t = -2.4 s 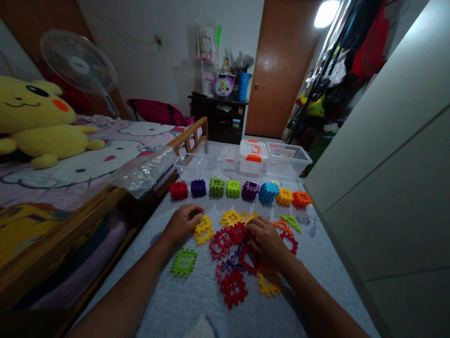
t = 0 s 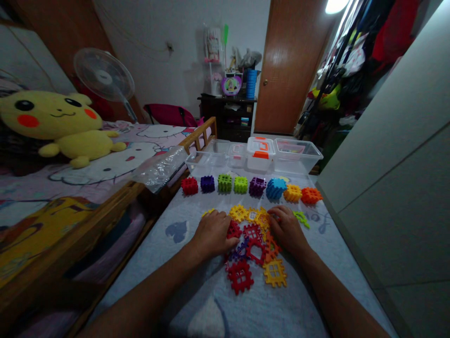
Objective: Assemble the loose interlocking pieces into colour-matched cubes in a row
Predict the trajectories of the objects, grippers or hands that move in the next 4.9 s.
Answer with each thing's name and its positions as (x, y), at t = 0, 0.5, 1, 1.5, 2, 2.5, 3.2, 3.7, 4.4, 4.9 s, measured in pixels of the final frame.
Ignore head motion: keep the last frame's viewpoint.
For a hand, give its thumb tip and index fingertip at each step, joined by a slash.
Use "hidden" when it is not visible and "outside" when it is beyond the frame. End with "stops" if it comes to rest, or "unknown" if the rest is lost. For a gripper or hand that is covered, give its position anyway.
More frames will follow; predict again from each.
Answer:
red square window piece: (233, 230) (234, 229) (190, 185) (189, 180) stops
yellow square piece: (252, 215) (252, 215) (252, 215) (252, 215) (252, 215) (252, 215) (252, 215) (252, 215) (254, 216) (275, 215)
left hand: (237, 239)/(231, 231) (235, 235)/(231, 229) (195, 195)/(194, 182) (190, 186)/(192, 177) (194, 187)/(192, 169) (210, 205)/(209, 201) (209, 209)/(211, 206) stops
right hand: (270, 216)/(266, 217) (269, 216)/(265, 217) (268, 218)/(264, 218) (270, 217)/(267, 217) (276, 216)/(271, 214) (277, 218)/(274, 211) (282, 209)/(280, 211) (273, 218)/(272, 217) (260, 224)/(253, 211) (279, 214)/(278, 214)

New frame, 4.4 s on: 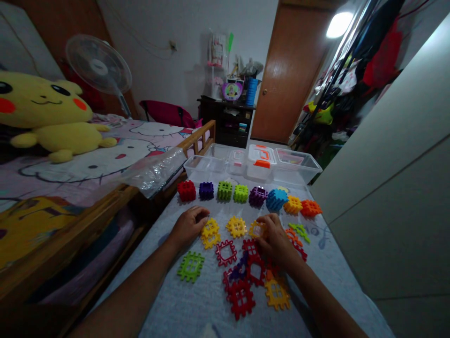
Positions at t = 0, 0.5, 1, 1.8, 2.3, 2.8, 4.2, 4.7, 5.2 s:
yellow square piece: (256, 229) (277, 229) (273, 231) (270, 231) (270, 226) (271, 227) (293, 200) stops
yellow square piece: (268, 232) (268, 232) (268, 232) (269, 231) (269, 227) (269, 229) (293, 202) stops
right hand: (261, 237)/(255, 223) (281, 227)/(280, 227) (272, 242)/(276, 229) (267, 240)/(274, 233) (265, 227)/(275, 228) (268, 230)/(273, 225) (301, 204)/(296, 189) (302, 238)/(298, 240) (291, 235)/(287, 232)

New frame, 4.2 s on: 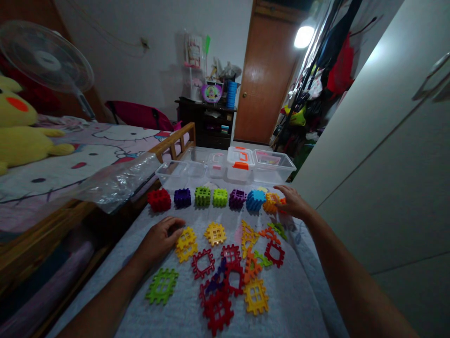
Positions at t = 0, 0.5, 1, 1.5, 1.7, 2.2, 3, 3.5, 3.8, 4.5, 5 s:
yellow square window piece: (186, 240) (186, 240) (186, 240) (186, 240) (187, 240) (183, 239) (184, 239) (191, 238) (190, 242) (199, 235) (277, 196)
yellow square window piece: (215, 234) (215, 234) (215, 234) (215, 234) (215, 234) (215, 234) (215, 234) (215, 234) (202, 234) (202, 233) (278, 194)
yellow square frame piece: (186, 251) (186, 251) (186, 251) (186, 251) (186, 251) (184, 244) (186, 242) (193, 240) (186, 245) stops
left hand: (184, 230)/(186, 225) (184, 230)/(185, 225) (184, 230)/(185, 226) (184, 230)/(186, 226) (186, 234)/(187, 228) (186, 256)/(191, 229) (188, 253)/(191, 231) (195, 249)/(197, 220) (181, 223)/(185, 216) (182, 230)/(188, 224) (185, 232)/(188, 227)
right hand: (279, 203)/(273, 188) (280, 236)/(277, 238) (269, 234)/(266, 232) (281, 227)/(277, 224) (276, 228)/(274, 226) (275, 230)/(272, 227) (249, 239)/(243, 238) (224, 244)/(217, 229) (203, 246)/(198, 226) (200, 247)/(201, 228) (279, 201)/(277, 190)

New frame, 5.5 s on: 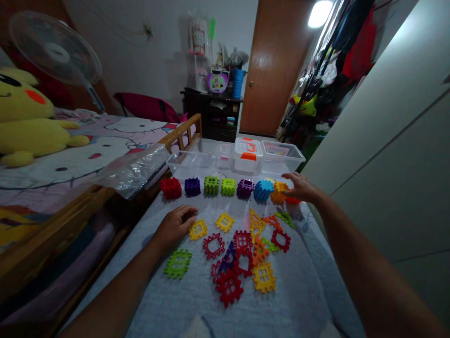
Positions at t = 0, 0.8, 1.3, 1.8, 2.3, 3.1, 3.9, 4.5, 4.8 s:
yellow square frame piece: (198, 230) (199, 230) (198, 230) (197, 231) (193, 217) (195, 223) (195, 225) stops
yellow square frame piece: (225, 223) (225, 223) (225, 223) (225, 223) (224, 215) (223, 226) (219, 226) (209, 221) (191, 224)
yellow square four-pane piece: (264, 277) (258, 274) (246, 230) (230, 221) (225, 213) (240, 226) (222, 222) (210, 218) (192, 222)
left hand: (196, 219)/(198, 214) (198, 224)/(199, 218) (199, 230)/(198, 225) (196, 235)/(197, 228) (192, 219)/(191, 222) (201, 227)/(198, 213) (192, 217)/(195, 212) (188, 210)/(191, 208) (185, 208)/(189, 206)
right hand: (284, 192)/(281, 179) (268, 282)/(260, 280) (252, 227)/(244, 220) (229, 227)/(230, 221) (227, 217)/(225, 217) (240, 234)/(240, 221) (225, 233)/(224, 224) (211, 229)/(207, 215) (195, 232)/(190, 220)

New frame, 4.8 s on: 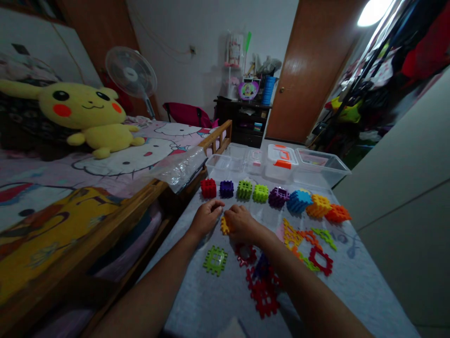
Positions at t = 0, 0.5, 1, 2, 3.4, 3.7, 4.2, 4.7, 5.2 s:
yellow square frame piece: (226, 226) (225, 229) (328, 198) (326, 201) hidden hidden hidden hidden hidden
yellow square frame piece: (226, 224) (225, 228) (329, 196) (326, 198) hidden hidden hidden hidden hidden
yellow square four-pane piece: (226, 223) (226, 226) (330, 194) (324, 198) stops
right hand: (230, 233)/(224, 220) (229, 239)/(224, 222) (330, 206)/(323, 192) (310, 238)/(301, 235) (300, 229)/(294, 223) (296, 230)/(294, 234) (284, 242)/(283, 238) (296, 235)/(290, 216) (301, 229)/(304, 228)

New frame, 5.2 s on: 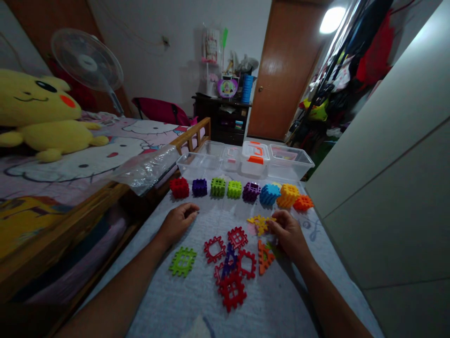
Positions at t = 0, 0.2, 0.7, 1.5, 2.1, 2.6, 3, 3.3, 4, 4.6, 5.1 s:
yellow triangle piece: (259, 223) (259, 218) (258, 221) (258, 218) (259, 219) (292, 186) stops
yellow triangle piece: (261, 227) (261, 223) (260, 224) (260, 221) (261, 222) (292, 189) stops
orange triangle piece: hidden hidden hidden hidden hidden (278, 226) (278, 226) (278, 226) (276, 225) (266, 223) (266, 223)
right hand: (268, 220)/(272, 219) (266, 219)/(271, 223) (266, 229)/(265, 222) (260, 225)/(264, 224) (262, 224)/(265, 224) (296, 188)/(300, 188) (294, 192)/(298, 191) (304, 194)/(307, 191) (278, 228)/(278, 218) (270, 227)/(269, 223) (265, 261)/(262, 260)

